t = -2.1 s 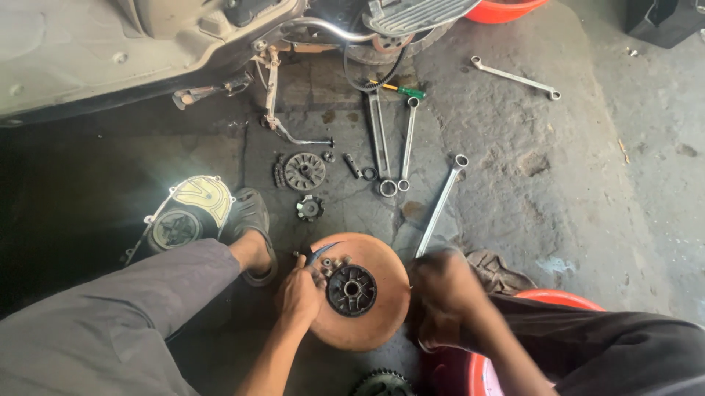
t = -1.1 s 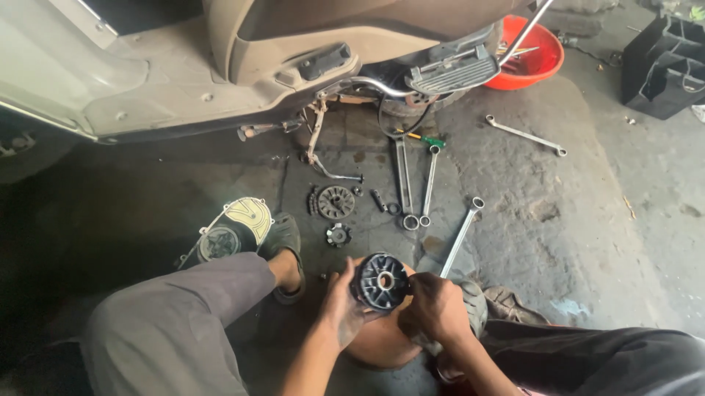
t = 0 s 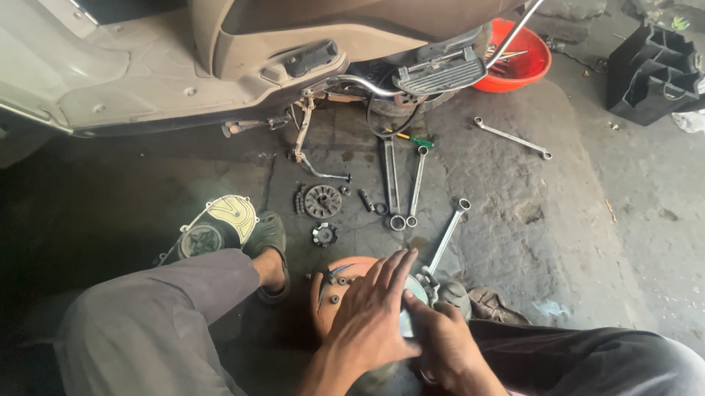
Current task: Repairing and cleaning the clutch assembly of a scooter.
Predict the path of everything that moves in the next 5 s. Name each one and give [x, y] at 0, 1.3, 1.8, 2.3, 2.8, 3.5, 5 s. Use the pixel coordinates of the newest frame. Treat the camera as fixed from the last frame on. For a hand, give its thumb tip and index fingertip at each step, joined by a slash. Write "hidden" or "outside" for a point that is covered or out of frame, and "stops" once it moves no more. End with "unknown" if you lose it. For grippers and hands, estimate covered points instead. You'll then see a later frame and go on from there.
round metal variator pulley: [409, 305] [358, 273] [363, 277] [346, 280] [383, 284] [348, 288] [354, 293]
grey cleaning rag: [427, 295] [377, 307] [391, 277] [387, 265] [404, 328] [366, 355] [360, 337]
left hand: [417, 346]/[404, 246] [303, 259]/[365, 258] [328, 270]/[350, 256] [295, 253]/[347, 245] [368, 267]/[370, 241] [307, 256]/[353, 236] [339, 257]/[364, 246]
right hand: [419, 290]/[405, 304] [338, 351]/[378, 297] [348, 343]/[363, 287] [395, 294]/[396, 287] [421, 278]/[400, 283] [360, 359]/[365, 315] [359, 359]/[361, 317]

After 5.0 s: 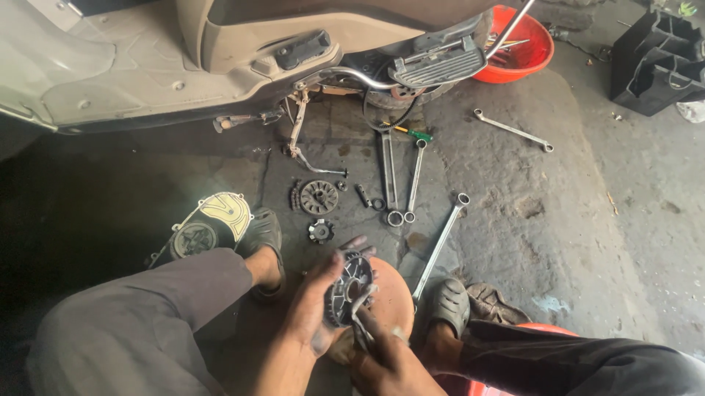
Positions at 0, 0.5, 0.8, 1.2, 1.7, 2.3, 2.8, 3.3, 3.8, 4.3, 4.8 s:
round metal variator pulley: [350, 289] [356, 293] [340, 278] [349, 286] [348, 292] [348, 285] [347, 291] [331, 274] [346, 284] [348, 285] [360, 285]
grey cleaning rag: [357, 333] [382, 322] [425, 296] [371, 314] [361, 346] [354, 334] [353, 340] [405, 345] [361, 326] [388, 341] [389, 318]
left hand: [335, 252]/[362, 240] [344, 259]/[368, 243] [308, 247]/[350, 225] [335, 256]/[364, 232] [350, 269]/[361, 241] [332, 259]/[355, 229] [353, 272]/[362, 243] [298, 251]/[336, 215] [338, 260]/[358, 229] [322, 254]/[358, 230] [336, 263]/[373, 228]
right hand: [356, 356]/[358, 313] [377, 346]/[371, 321] [438, 305]/[436, 294] [375, 326]/[379, 305] [381, 342]/[369, 323] [357, 341]/[358, 310] [355, 355]/[353, 319] [430, 303]/[419, 315] [351, 340]/[351, 311] [388, 304]/[372, 299] [389, 325]/[394, 307]

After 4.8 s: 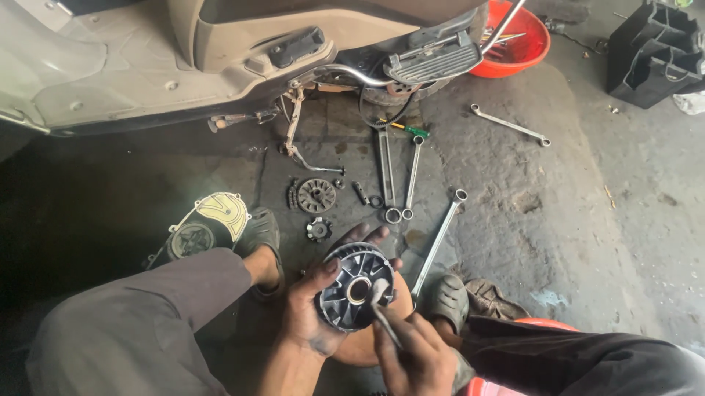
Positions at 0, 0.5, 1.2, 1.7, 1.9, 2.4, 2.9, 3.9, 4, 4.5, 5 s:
round metal variator pulley: [356, 287] [341, 283] [340, 282] [355, 292] [364, 298] [358, 291] [353, 285] [378, 290] [377, 290] [366, 295] [365, 292]
grey cleaning rag: [387, 319] [358, 364] [379, 340] [360, 360] [358, 366] [393, 347] [434, 310] [369, 336] [368, 337] [363, 337] [405, 301]
left hand: [331, 265]/[368, 228] [329, 257]/[349, 227] [305, 276]/[347, 224] [353, 270]/[369, 244] [374, 285]/[384, 263] [338, 265]/[371, 242] [292, 250]/[363, 237] [356, 273]/[384, 250] [361, 275]/[383, 252] [349, 279]/[377, 259] [303, 255]/[378, 248]
right hand: [387, 326]/[392, 308] [360, 313]/[354, 306] [397, 320]/[392, 308] [349, 341]/[344, 318] [350, 342]/[347, 319] [411, 304]/[395, 312] [455, 271]/[440, 276] [376, 336]/[372, 310] [377, 341]/[372, 310] [373, 346]/[354, 321] [409, 309]/[411, 290]

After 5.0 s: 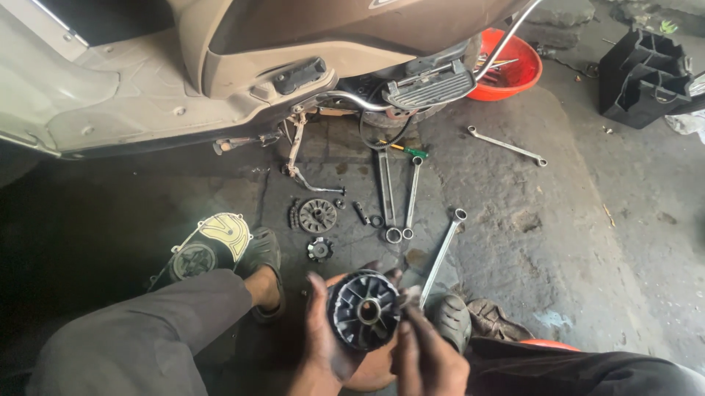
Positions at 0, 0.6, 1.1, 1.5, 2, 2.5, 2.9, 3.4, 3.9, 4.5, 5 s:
round metal variator pulley: [366, 310] [380, 319] [371, 317] [357, 308] [372, 321] [356, 339] [344, 309] [352, 314] [351, 325] [335, 302] [350, 311]
grey cleaning rag: [405, 319] [387, 380] [413, 359] [438, 332] [392, 310] [398, 360] [418, 331] [378, 324] [384, 372] [414, 327] [374, 350]
left hand: [305, 274]/[377, 266] [386, 304]/[390, 288] [345, 295]/[381, 275] [288, 276]/[366, 261] [341, 286]/[388, 287] [342, 288]/[382, 305] [307, 266]/[361, 272] [330, 275]/[365, 276] [334, 279]/[365, 284] [299, 258]/[350, 261] [336, 272]/[367, 274]
right hand: [410, 327]/[411, 307] [388, 336]/[377, 329] [426, 320]/[417, 322] [462, 317]/[449, 304] [384, 332]/[389, 305] [386, 352]/[373, 335] [453, 296]/[436, 295] [376, 333]/[372, 309] [390, 345]/[372, 326] [428, 319]/[424, 304] [369, 359]/[371, 322]

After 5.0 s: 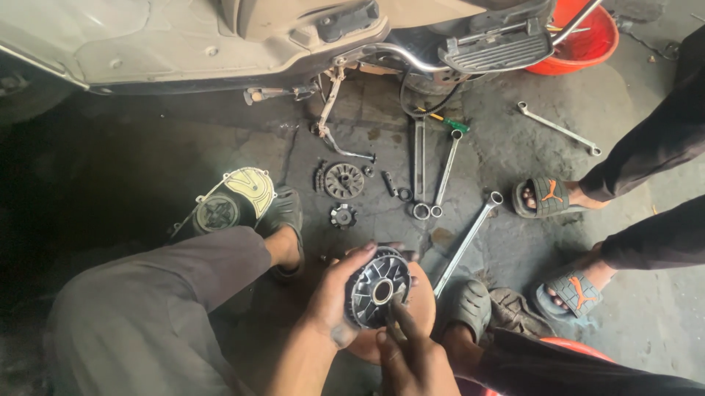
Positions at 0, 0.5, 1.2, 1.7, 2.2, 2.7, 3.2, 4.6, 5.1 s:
round metal variator pulley: [378, 288] [377, 291] [386, 289] [376, 284] [372, 275] [349, 270] [357, 276] [359, 277] [401, 288]
grey cleaning rag: [397, 330] [396, 335] [387, 335] [384, 342] [412, 355] [420, 326] [413, 317] [444, 334] [400, 325]
left hand: [367, 244]/[400, 250] [371, 258]/[394, 250] [381, 267]/[400, 246] [362, 261]/[385, 236] [333, 253]/[380, 226] [289, 246]/[349, 211] [299, 253]/[362, 219] [306, 243]/[368, 224] [420, 291]/[427, 261]
right hand: [390, 339]/[396, 301] [390, 354]/[388, 305] [387, 341]/[383, 319] [387, 339]/[384, 313] [445, 312]/[418, 303] [417, 322]/[408, 312] [420, 313]/[409, 296] [469, 316]/[461, 299] [402, 354]/[410, 339]

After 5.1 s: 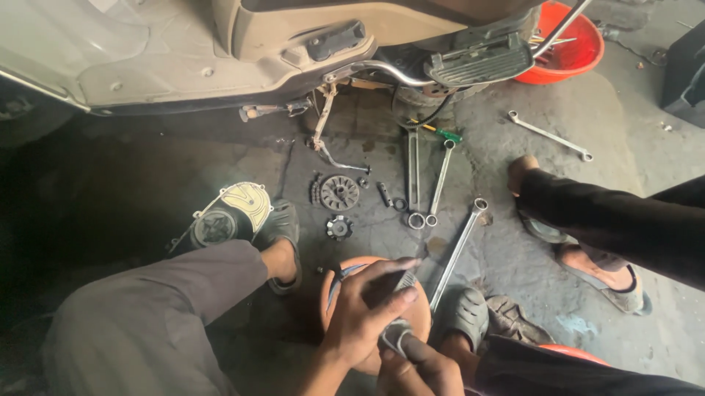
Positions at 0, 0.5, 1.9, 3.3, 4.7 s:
round metal variator pulley: [392, 297] [379, 293] [390, 304] [402, 319] [398, 321]
grey cleaning rag: [395, 334] [419, 355] [397, 319] [430, 280] [426, 279]
left hand: [411, 299]/[417, 269] [380, 290]/[396, 258] [391, 267]/[408, 263] [408, 275]/[420, 284] [403, 277]/[413, 279]
right hand: [398, 363]/[406, 348] [441, 332]/[418, 317] [387, 352]/[392, 343] [425, 304]/[435, 300] [416, 309]/[422, 296]

